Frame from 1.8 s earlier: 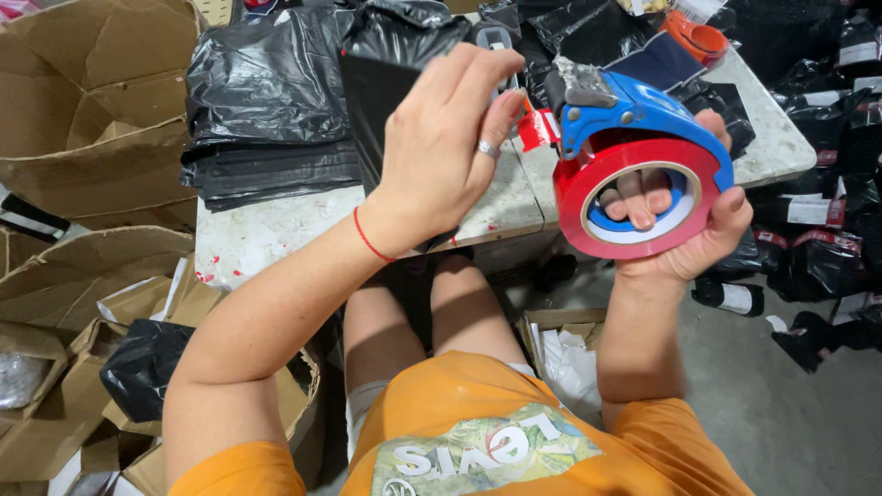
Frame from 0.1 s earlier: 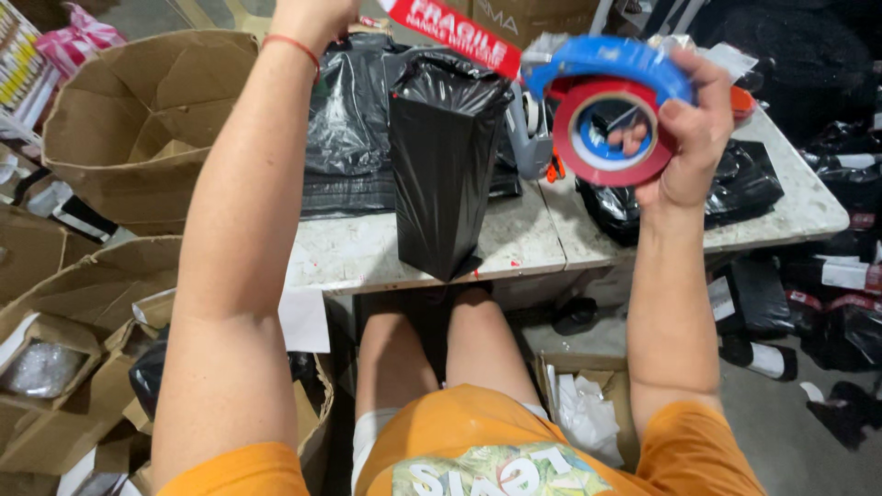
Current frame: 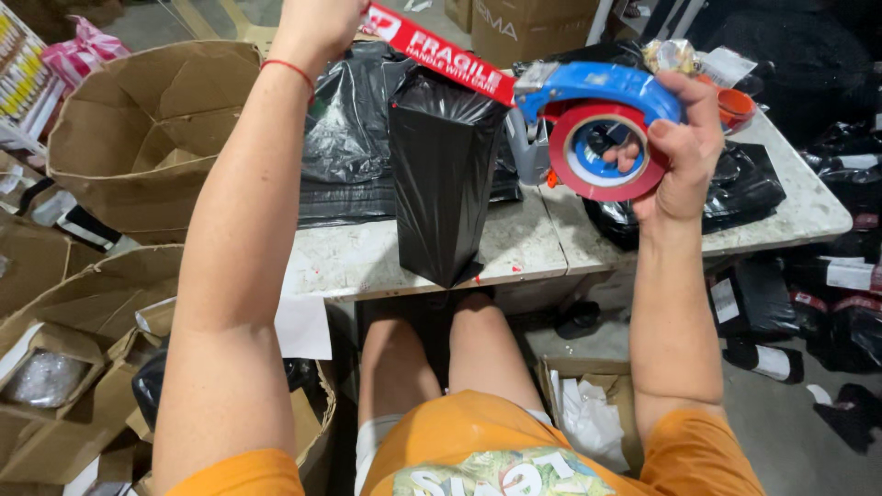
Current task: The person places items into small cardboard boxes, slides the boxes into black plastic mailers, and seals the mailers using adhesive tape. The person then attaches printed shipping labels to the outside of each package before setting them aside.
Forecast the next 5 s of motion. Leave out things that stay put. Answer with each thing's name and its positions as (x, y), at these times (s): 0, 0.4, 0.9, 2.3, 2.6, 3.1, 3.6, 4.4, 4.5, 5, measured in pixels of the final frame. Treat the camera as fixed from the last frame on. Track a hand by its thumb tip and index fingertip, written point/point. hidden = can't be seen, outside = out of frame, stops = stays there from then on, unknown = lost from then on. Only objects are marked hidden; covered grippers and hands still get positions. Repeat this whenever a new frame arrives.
blue tape dispenser with red fragile tape: (604, 131) (573, 154) (544, 209) (548, 303) (556, 208) (548, 207) stops
box wrapped in black plastic mailer: (444, 176) (446, 171) (403, 214) (451, 247) (423, 259) (353, 252) (327, 238) (338, 315) (327, 300) (397, 239)
left hand: outside/(352, 8) (407, 115)/(412, 125) (400, 132)/(402, 104) (452, 146)/(467, 118) (407, 185)/(424, 160) (355, 226)/(340, 223) (407, 319)/(340, 275) (333, 353)/(299, 344) (323, 325)/(276, 314) (284, 301)/(249, 295)
right hand: (661, 124)/(663, 85) (629, 163)/(633, 122) (580, 255)/(609, 209) (545, 324)/(536, 286) (531, 257)/(525, 219) (417, 319)/(407, 212) (381, 327)/(423, 243) (379, 346)/(421, 299) (398, 343)/(414, 277) (445, 266)/(415, 217)

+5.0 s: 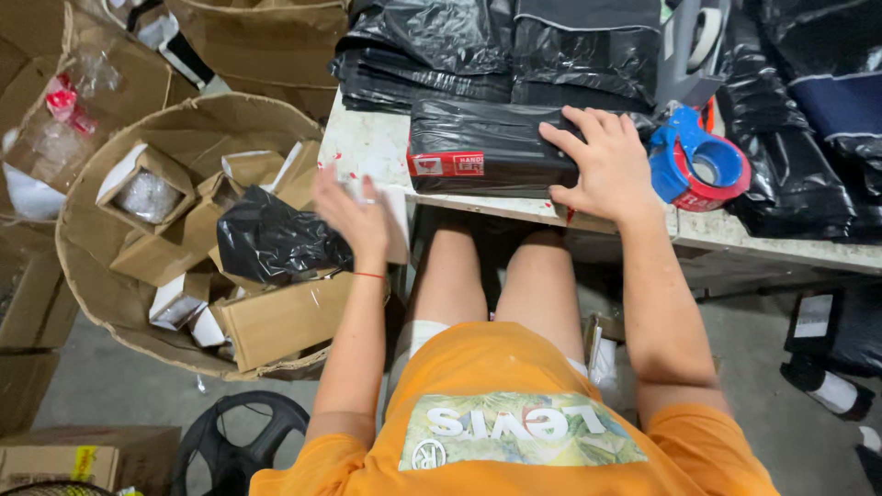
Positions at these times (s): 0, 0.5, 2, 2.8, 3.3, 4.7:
box wrapped in black plastic mailer: (517, 152) (525, 150) (525, 150) (525, 150) (525, 150) (548, 145)
white shipping label: (391, 223) (423, 209) (548, 217) (543, 219) (498, 205) (485, 129)
white label backing paper: hidden hidden hidden (518, 228) (572, 195) (589, 114)
left hand: (372, 182)/(341, 165) (405, 195)/(351, 139) (545, 248)/(540, 217) (499, 218)/(503, 213) (452, 196)/(458, 193) (535, 191)/(502, 108)
right hand: (556, 197)/(545, 131) (529, 192)/(540, 154) (548, 237)/(556, 222) (545, 240)/(556, 227) (554, 225)/(554, 215) (661, 127)/(652, 129)

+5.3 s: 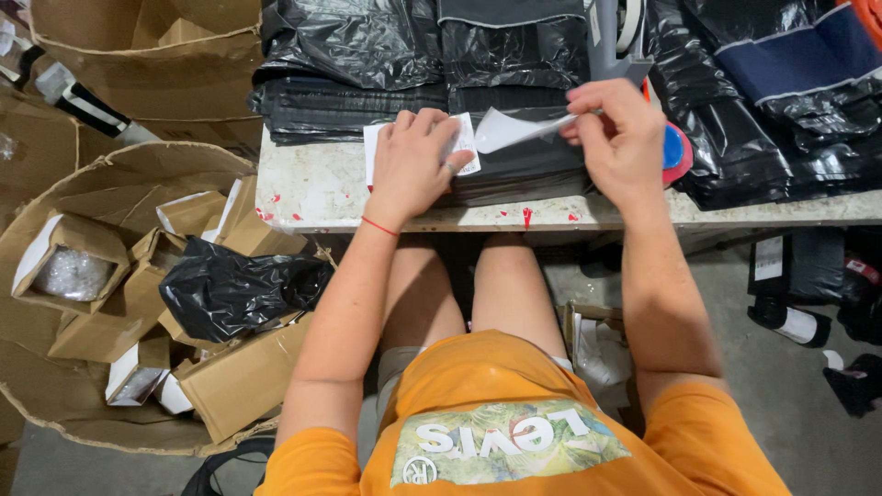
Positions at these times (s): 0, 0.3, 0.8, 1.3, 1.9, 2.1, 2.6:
box wrapped in black plastic mailer: (493, 163) (491, 161) (493, 162) (492, 162) (487, 165) (480, 164) (503, 191)
white shipping label: (420, 149) (421, 152) (423, 158) (423, 161) (423, 161) (423, 161) (412, 226)
white label backing paper: (521, 128) (538, 101) (589, 53) (603, 353) (603, 351) hidden hidden
left hand: (469, 160)/(455, 130) (476, 162)/(458, 116) (479, 167)/(446, 107) (547, 201)/(515, 123) (407, 151)/(385, 124) (405, 160)/(377, 126) (390, 228)/(366, 198)
right hand: (586, 111)/(576, 109) (597, 74)/(596, 72) (655, 39)/(663, 29) (586, 311)/(594, 318) (565, 354)/(571, 357) (566, 346)/(573, 348) (563, 251)/(601, 190)

